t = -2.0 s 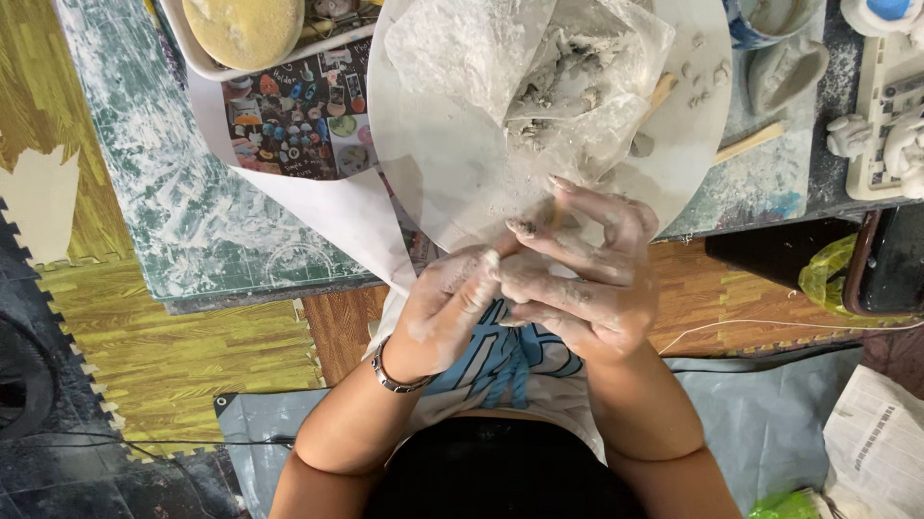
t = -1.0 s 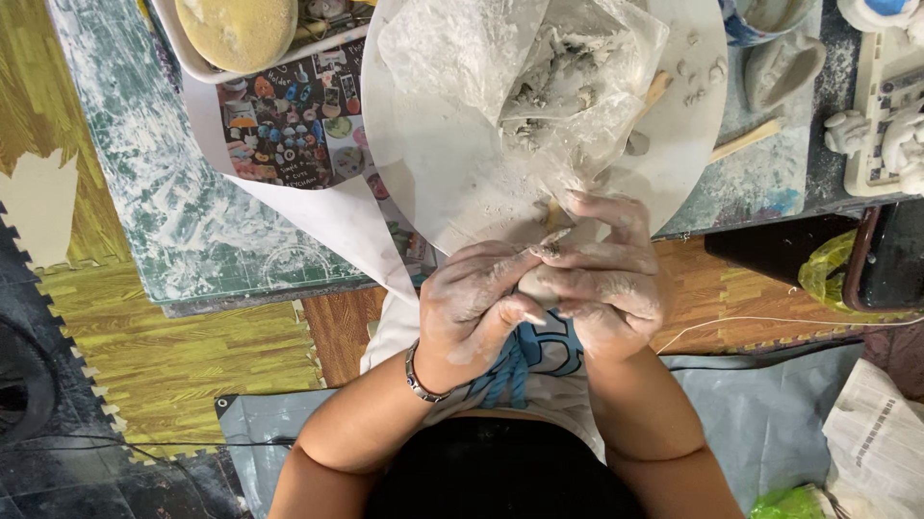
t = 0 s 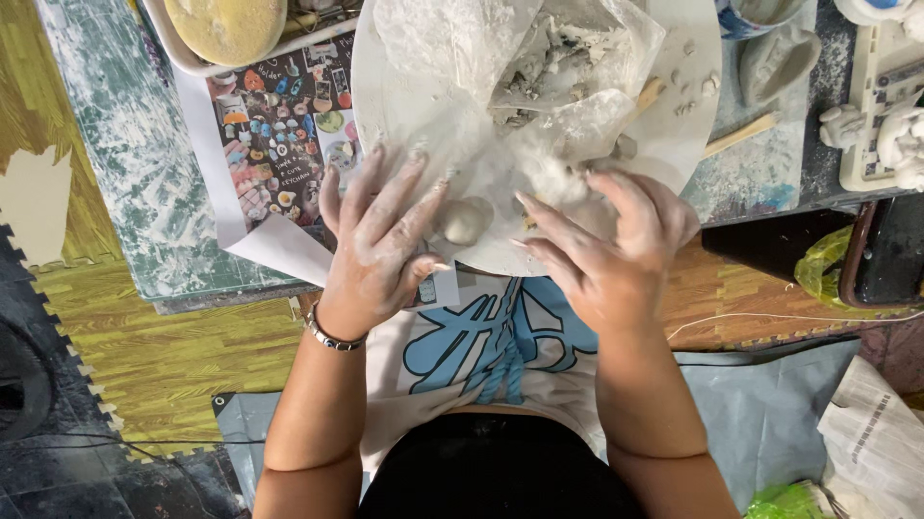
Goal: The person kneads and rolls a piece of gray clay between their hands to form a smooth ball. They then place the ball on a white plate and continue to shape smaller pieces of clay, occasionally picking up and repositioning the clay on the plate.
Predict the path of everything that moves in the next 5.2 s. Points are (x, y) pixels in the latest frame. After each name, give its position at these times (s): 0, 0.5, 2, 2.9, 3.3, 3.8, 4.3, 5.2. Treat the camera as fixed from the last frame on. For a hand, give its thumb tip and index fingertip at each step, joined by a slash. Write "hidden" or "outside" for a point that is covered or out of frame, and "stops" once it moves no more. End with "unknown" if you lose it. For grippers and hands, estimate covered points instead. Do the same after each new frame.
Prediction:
left hand: (447, 259)/(442, 183) (448, 292)/(430, 229) (579, 300)/(565, 257) (535, 231)/(541, 192) (542, 286)/(527, 233) (423, 296)/(462, 249) (455, 308)/(488, 253) (431, 277)/(453, 231)
right hand: (521, 249)/(536, 209) (587, 220)/(607, 218) (585, 258)/(569, 271) (614, 254)/(616, 232) (594, 275)/(606, 246) (557, 296)/(573, 272) (602, 268)/(584, 278) (548, 253)/(569, 238)

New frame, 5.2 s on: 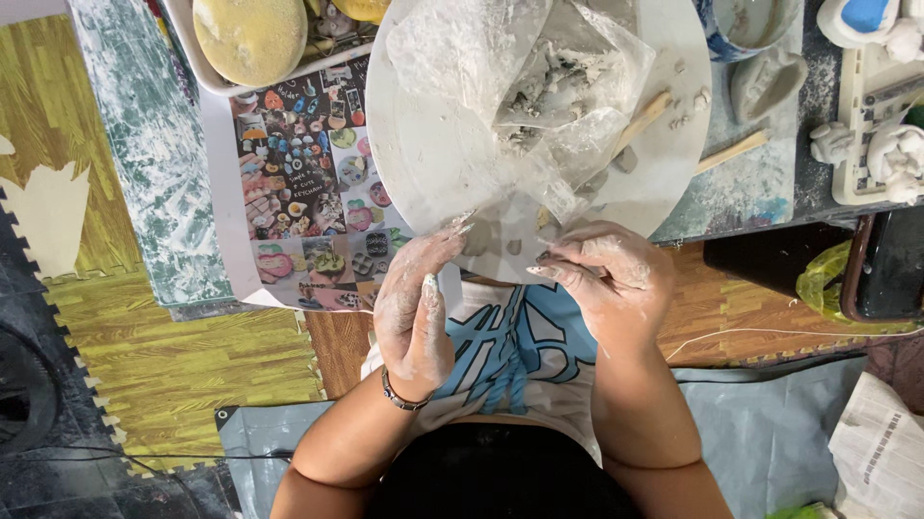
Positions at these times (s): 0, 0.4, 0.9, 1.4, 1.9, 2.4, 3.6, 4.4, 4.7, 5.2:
left hand: (431, 287)/(451, 242) (429, 282)/(449, 243) (432, 285)/(453, 243) (435, 283)/(454, 242) (442, 281)/(456, 241) (433, 275)/(447, 237) (487, 254)/(456, 185) (487, 250)/(459, 190) (487, 253)/(462, 192) (408, 329)/(409, 195)
right hand: (545, 263)/(564, 248) (556, 244)/(568, 237) (559, 258)/(565, 234) (611, 238)/(596, 242) (583, 244)/(585, 238) (587, 236)/(577, 230) (599, 230)/(589, 235) (576, 255)/(581, 245) (585, 246)/(593, 245) (517, 287)/(527, 274)

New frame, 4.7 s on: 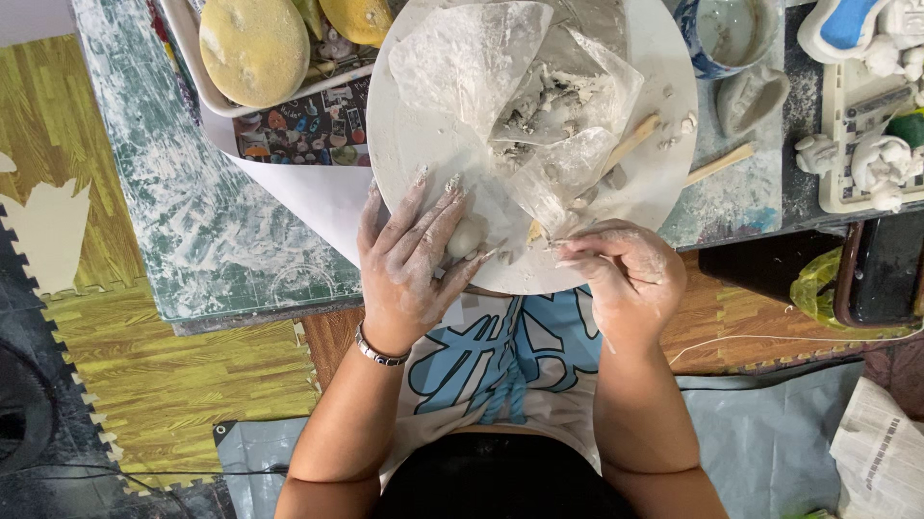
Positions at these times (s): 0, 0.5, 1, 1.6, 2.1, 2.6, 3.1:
small gray clay piece: hidden hidden hidden (465, 352) (469, 347) (473, 342) (477, 336)
left hand: (485, 258)/(460, 199) (410, 330)/(411, 201) (327, 319)/(370, 190) (305, 327)/(356, 201) (309, 323)/(380, 195) (326, 326)/(397, 183) (320, 325)/(390, 179)
right hand: (580, 251)/(587, 251) (515, 292)/(524, 278) (503, 417)/(472, 345) (509, 434)/(465, 354) (510, 398)/(474, 315) (513, 423)/(469, 326) (522, 448)/(473, 327)

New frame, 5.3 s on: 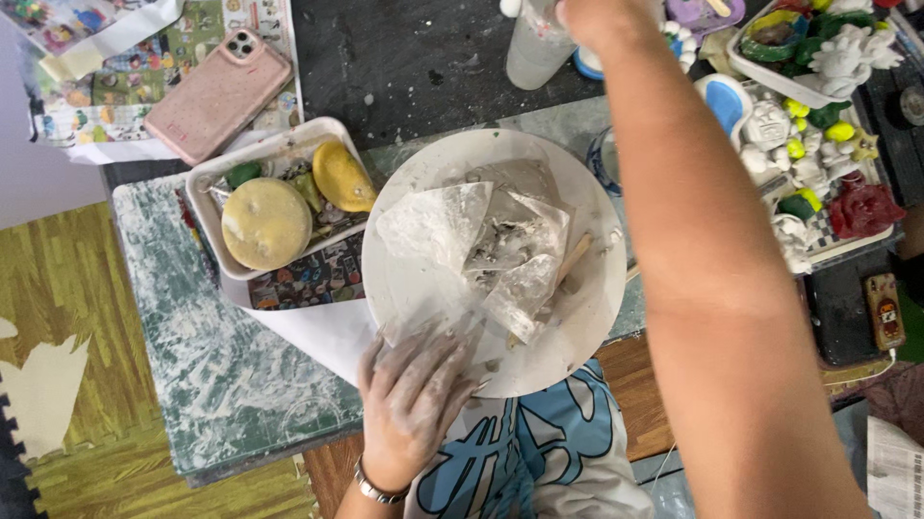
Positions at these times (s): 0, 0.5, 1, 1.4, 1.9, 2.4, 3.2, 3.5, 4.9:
gray clay ball: (459, 355) (459, 355) (459, 355) (478, 408) (507, 412) (512, 399) (527, 422) (526, 427) (518, 396)
small gray clay piece: hidden hidden hidden (480, 429) hidden hidden (530, 447) (528, 450) (525, 413)
left hand: (473, 386)/(458, 349) (482, 373)/(441, 325) (471, 379)/(447, 329) (498, 454)/(478, 376) (503, 441)/(515, 388) (516, 426)/(520, 373) (543, 467)/(525, 385) (535, 473)/(523, 387) (534, 431)/(506, 362)

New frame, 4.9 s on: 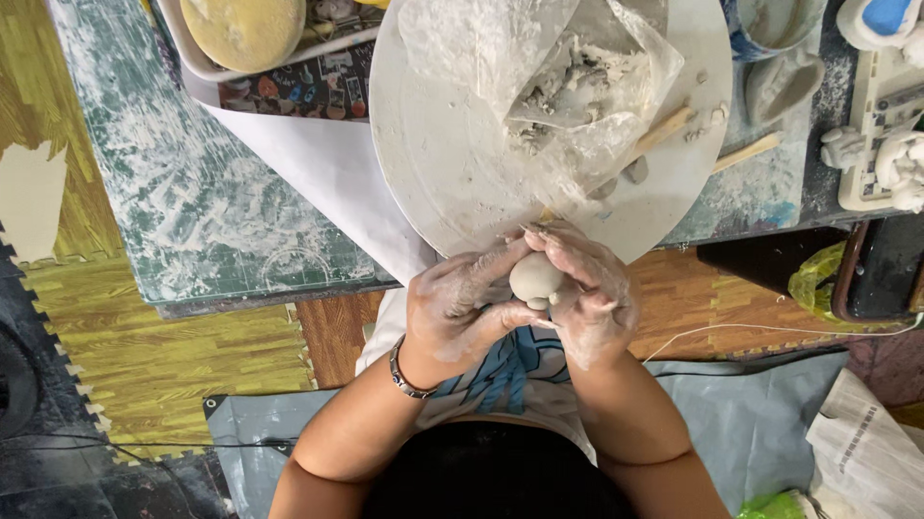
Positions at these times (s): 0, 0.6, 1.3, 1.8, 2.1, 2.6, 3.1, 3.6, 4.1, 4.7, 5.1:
gray clay ball: (536, 280) (539, 294) (536, 305) (526, 297) (521, 304) (527, 313) (528, 316) (526, 303) (526, 315) (518, 314) (522, 302)
small gray clay piece: (537, 303) (541, 310) (547, 320) (532, 300) (534, 307) (537, 318) (540, 323) (531, 310) (528, 308) (525, 305) (522, 304)
left hand: (542, 324)/(525, 240) (531, 320)/(534, 279) (545, 340)/(534, 285) (525, 325)/(520, 292) (523, 334)/(512, 284) (523, 356)/(519, 284) (536, 349)/(520, 276) (527, 338)/(519, 268) (534, 336)/(520, 273) (520, 332)/(513, 272) (510, 326)/(526, 266)
right hand: (588, 312)/(550, 254) (547, 314)/(545, 296) (554, 329)/(561, 307) (579, 342)/(553, 286) (528, 340)/(531, 292) (536, 345)/(547, 284) (559, 334)/(545, 289) (610, 344)/(583, 277) (558, 363)/(555, 299) (570, 354)/(541, 319) (557, 356)/(546, 271)

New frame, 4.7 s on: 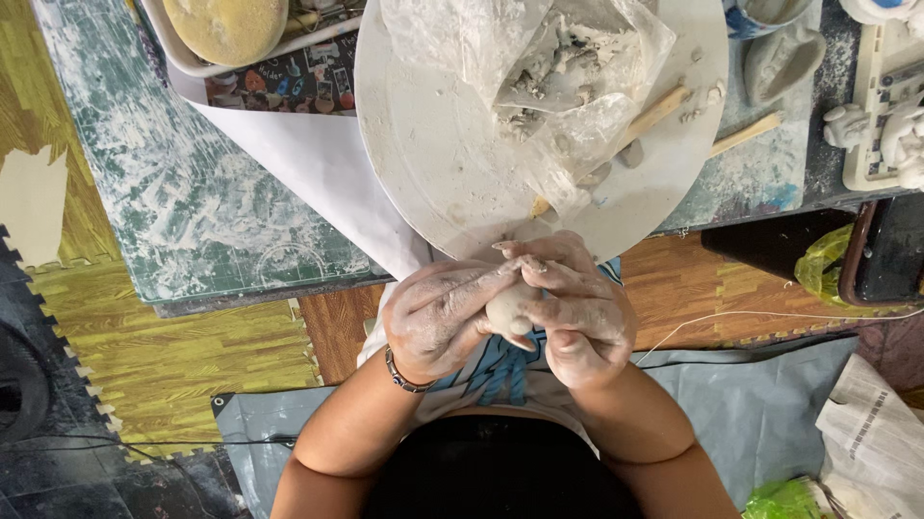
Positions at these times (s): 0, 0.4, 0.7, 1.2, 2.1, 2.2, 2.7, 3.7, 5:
gray clay ball: (513, 308) (517, 297) (512, 281) (517, 305) (499, 268) (498, 266) (491, 250) (480, 254) hidden
left hand: (515, 327)/(507, 267) (505, 321)/(521, 261) (484, 304)/(532, 251) (501, 310)/(520, 273) (487, 262)/(505, 240) (469, 255)/(496, 233) (484, 288)/(477, 225) (472, 279)/(470, 227) (563, 321)/(545, 247)
right hand: (565, 347)/(535, 313) (551, 349)/(538, 265) (534, 301)/(529, 254) (528, 322)/(525, 274) (599, 305)/(597, 221) (601, 300)/(597, 220) (536, 283)/(564, 234) (515, 271)/(515, 249) (585, 283)/(559, 273)

